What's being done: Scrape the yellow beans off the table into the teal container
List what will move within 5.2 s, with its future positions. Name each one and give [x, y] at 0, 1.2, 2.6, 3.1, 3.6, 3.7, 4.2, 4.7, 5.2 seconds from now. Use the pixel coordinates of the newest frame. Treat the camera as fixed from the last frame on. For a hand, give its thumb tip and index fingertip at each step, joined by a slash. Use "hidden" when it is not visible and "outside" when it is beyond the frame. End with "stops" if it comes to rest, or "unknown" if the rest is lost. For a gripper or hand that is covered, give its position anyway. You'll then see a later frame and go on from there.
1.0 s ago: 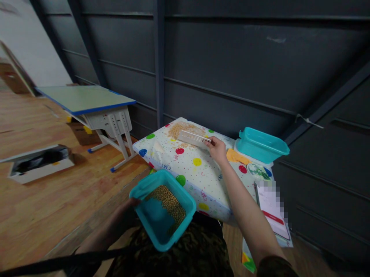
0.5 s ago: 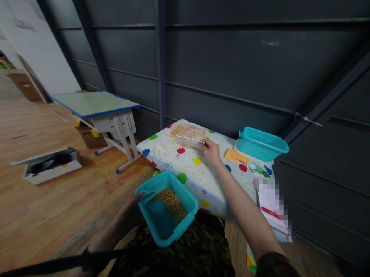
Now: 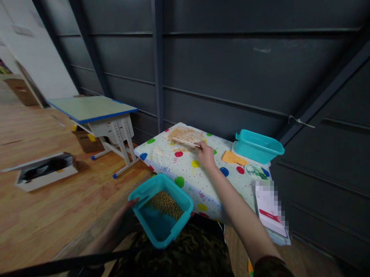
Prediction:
white slotted plastic scraper: [185, 143] [183, 148] [184, 150] [185, 150] [209, 144] [208, 146] [199, 146] [196, 148] [195, 147]
right hand: [197, 149]/[193, 148] [196, 152]/[193, 152] [195, 152]/[197, 153] [197, 151]/[200, 152] [218, 141]/[220, 140] [217, 143]/[220, 141] [208, 144]/[208, 140] [204, 145]/[205, 141] [204, 144]/[206, 140]

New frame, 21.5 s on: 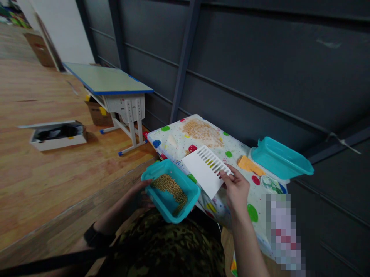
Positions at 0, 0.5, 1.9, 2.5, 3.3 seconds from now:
white slotted plastic scraper: [206, 170] [209, 158] [210, 158] [203, 158] [216, 157]
right hand: [219, 169]/[221, 166] [220, 158]/[223, 155] [221, 158]/[224, 154] [215, 158]/[216, 154] [227, 157]/[229, 154]

